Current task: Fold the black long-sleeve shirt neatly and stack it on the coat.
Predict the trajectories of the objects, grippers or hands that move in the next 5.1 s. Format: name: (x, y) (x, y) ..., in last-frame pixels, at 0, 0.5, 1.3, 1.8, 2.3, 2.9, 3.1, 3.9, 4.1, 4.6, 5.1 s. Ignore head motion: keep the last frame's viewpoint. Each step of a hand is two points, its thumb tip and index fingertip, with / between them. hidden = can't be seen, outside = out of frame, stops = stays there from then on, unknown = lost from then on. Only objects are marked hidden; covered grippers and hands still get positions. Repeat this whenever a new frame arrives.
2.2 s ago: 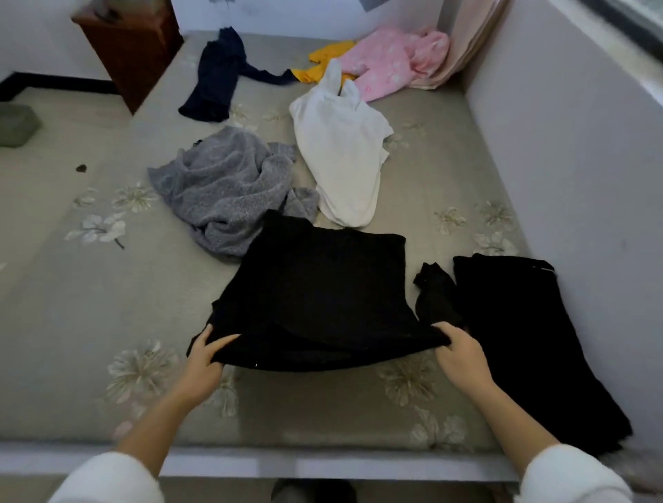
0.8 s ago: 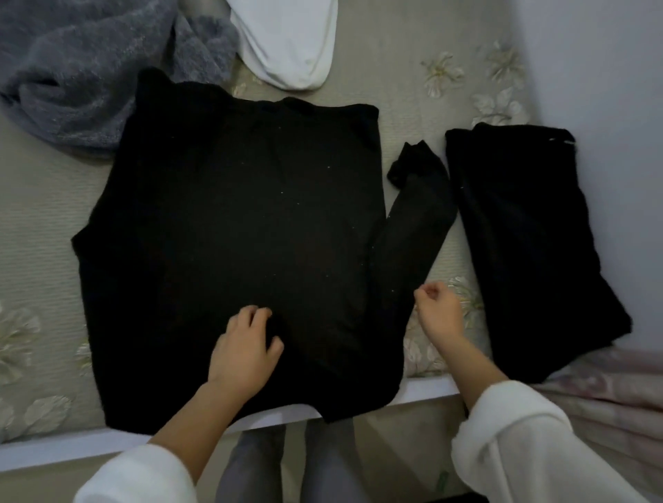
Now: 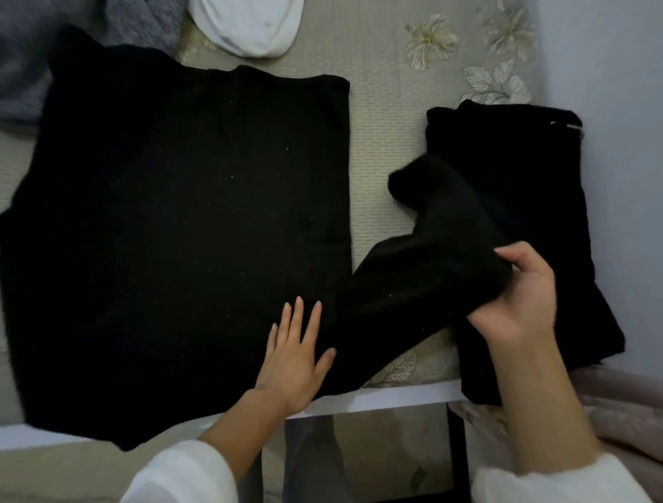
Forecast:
black long-sleeve shirt: (197, 244) (178, 245) (202, 243) (182, 235) (186, 244) (192, 253) (162, 253) (167, 255) (110, 257) (69, 261) (204, 250)
left hand: (332, 344)/(315, 299) (335, 369)/(335, 335) (172, 280)/(172, 271) (153, 175)/(158, 165) (96, 206)/(82, 182) (2, 206)/(12, 210) outside outside outside outside (98, 349)/(122, 301)
right hand: (487, 250)/(464, 228) (228, 250)/(228, 188) (282, 258)/(284, 248) (246, 326)/(262, 340) (204, 299)/(223, 262) (116, 287)/(123, 242) (114, 286)/(124, 242) (114, 282)/(124, 240) (116, 283)/(123, 239) (142, 246)/(145, 238) (159, 220)/(220, 196)

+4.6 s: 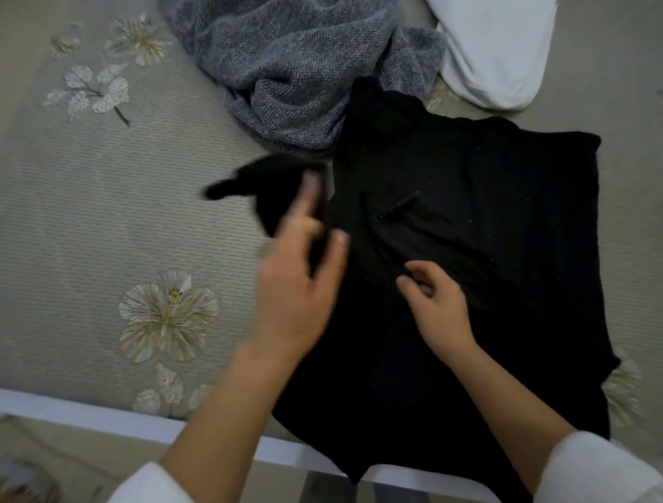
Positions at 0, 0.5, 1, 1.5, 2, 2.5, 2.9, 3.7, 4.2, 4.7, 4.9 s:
black long-sleeve shirt: (456, 296) (454, 292) (450, 292) (454, 292) (443, 291) (443, 291) (443, 297) (464, 363) (469, 283) (453, 239) (448, 241)
left hand: (340, 235)/(328, 238) (340, 374)/(366, 328) (327, 407)/(366, 345) (321, 304)/(315, 293) (358, 366)/(350, 325) (341, 415)/(336, 369) (302, 411)/(272, 413) outside (327, 247)/(322, 246) (360, 129)/(361, 135) (379, 157)/(375, 148)
right hand: (401, 278)/(400, 270) (427, 255)/(469, 238) (525, 263)/(514, 262) (538, 249)/(545, 235) (449, 320)/(464, 275) (489, 435)/(496, 386) (599, 462)/(583, 469) outside (642, 293)/(626, 284) (592, 173)/(576, 169) (561, 198)/(567, 187)

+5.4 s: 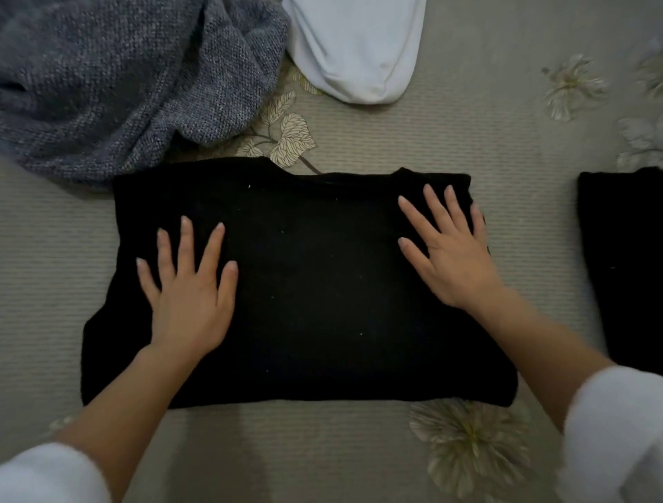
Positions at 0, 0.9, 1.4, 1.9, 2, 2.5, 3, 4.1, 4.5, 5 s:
black long-sleeve shirt: (300, 288) (290, 288) (258, 302) (201, 276) (202, 280) (211, 279) (191, 332) (170, 379) (180, 381) (274, 464)
left hand: (232, 261)/(217, 226) (353, 348)/(331, 301) (245, 314)/(277, 298) (54, 340)/(110, 318) (29, 339)/(105, 324) (115, 370)/(95, 342) (80, 398)/(72, 375) (138, 408)/(91, 378) (87, 455)/(32, 458) outside/(134, 500)
right hand: (403, 239)/(403, 197) (457, 304)/(479, 286) (362, 247)/(344, 236) (91, 277)/(142, 215) (103, 289)/(152, 240) (183, 378)/(204, 296) (260, 383)/(274, 407) (207, 283)/(206, 217) (233, 290)/(260, 270) (393, 445)/(392, 412)

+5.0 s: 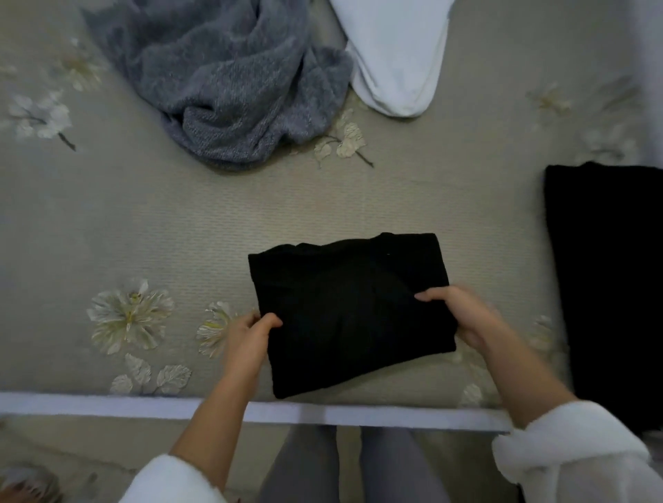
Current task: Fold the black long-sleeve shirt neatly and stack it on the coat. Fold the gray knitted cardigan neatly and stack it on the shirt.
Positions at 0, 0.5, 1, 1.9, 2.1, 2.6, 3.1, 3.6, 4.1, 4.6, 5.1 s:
black long-sleeve shirt: (350, 309) outside outside hidden hidden hidden hidden hidden hidden hidden hidden
gray knitted cardigan: (228, 73) (228, 73) (228, 73) (228, 73) (228, 73) (228, 73) (228, 73) (228, 73) (237, 105) (250, 136) outside
left hand: (279, 321)/(281, 320) (512, 282)/(524, 277) outside (637, 254)/(641, 219) (646, 249)/(643, 219) (422, 278)/(410, 261) (192, 246)/(188, 233) (219, 139)/(191, 71) (184, 122)/(192, 124) outside unknown
right hand: (414, 299)/(413, 292) outside/(642, 372) outside (634, 317)/outside (642, 315)/outside (489, 302)/(500, 271) (277, 249)/(296, 221) (280, 141)/(289, 102) (290, 161)/(287, 157) outside unknown

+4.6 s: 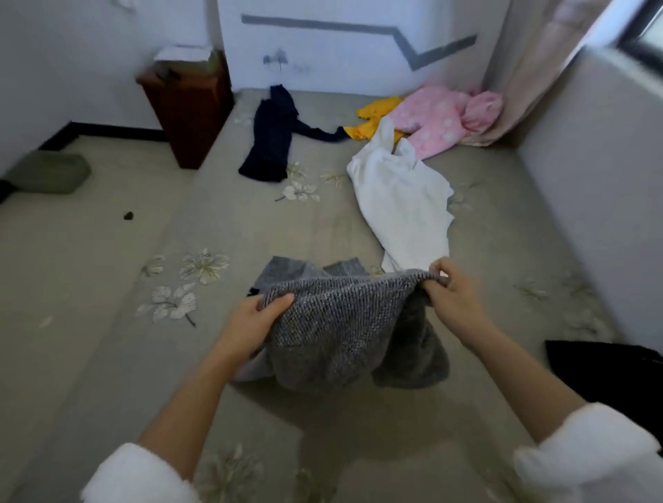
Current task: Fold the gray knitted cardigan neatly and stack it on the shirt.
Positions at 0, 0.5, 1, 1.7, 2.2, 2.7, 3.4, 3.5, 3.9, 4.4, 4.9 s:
gray knitted cardigan: (337, 324) (326, 235) (364, 357) (374, 438) (353, 417) (355, 411) (380, 438) (393, 446) (431, 483) (401, 351) (357, 335)
left hand: (292, 294)/(293, 309) (210, 83)/(186, 46) (333, 468)/(356, 435) (345, 382)/(351, 389) (344, 329)/(359, 325) (339, 301)/(352, 289) (329, 395)/(332, 411) (353, 384)/(350, 405) (385, 391)/(381, 403) (278, 255)/(292, 262) (206, 232)/(213, 245)
right hand: (423, 284)/(430, 282) (620, 4)/outside (442, 239)/(417, 218) (493, 436)/(478, 430) (409, 439)/(402, 410) (384, 487)/(420, 440) (476, 434)/(455, 431) (484, 445)/(471, 455) (539, 463)/(540, 490) (591, 347)/(596, 348) (617, 277)/(609, 267)

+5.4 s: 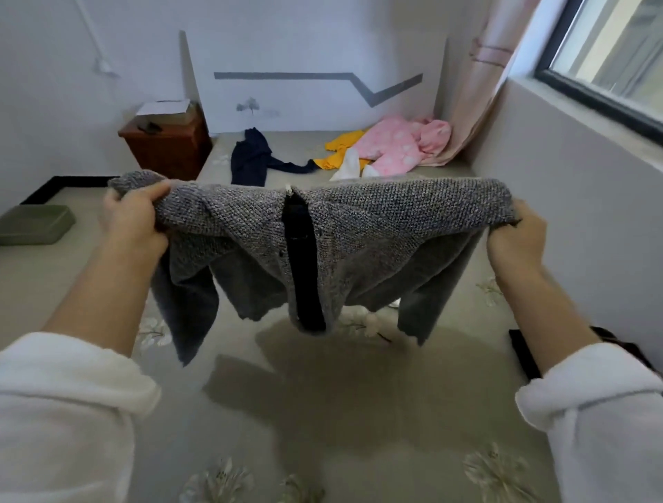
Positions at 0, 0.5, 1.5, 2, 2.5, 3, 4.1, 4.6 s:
gray knitted cardigan: (316, 244) (326, 365) (328, 370) (328, 389) (329, 394) (325, 382) (330, 402) (327, 397)
left hand: (172, 181)/(164, 171) (248, 411)/(246, 410) (307, 450)/(303, 460) (294, 482)/(297, 488) outside (280, 432)/(286, 434) (231, 484)/(208, 483) (374, 418)/(363, 382)
right hand: (498, 217)/(484, 213) (440, 408)/(433, 397) (362, 462)/(377, 455) (384, 470)/(378, 480) outside (396, 457)/(386, 457) outside (436, 389)/(445, 386)

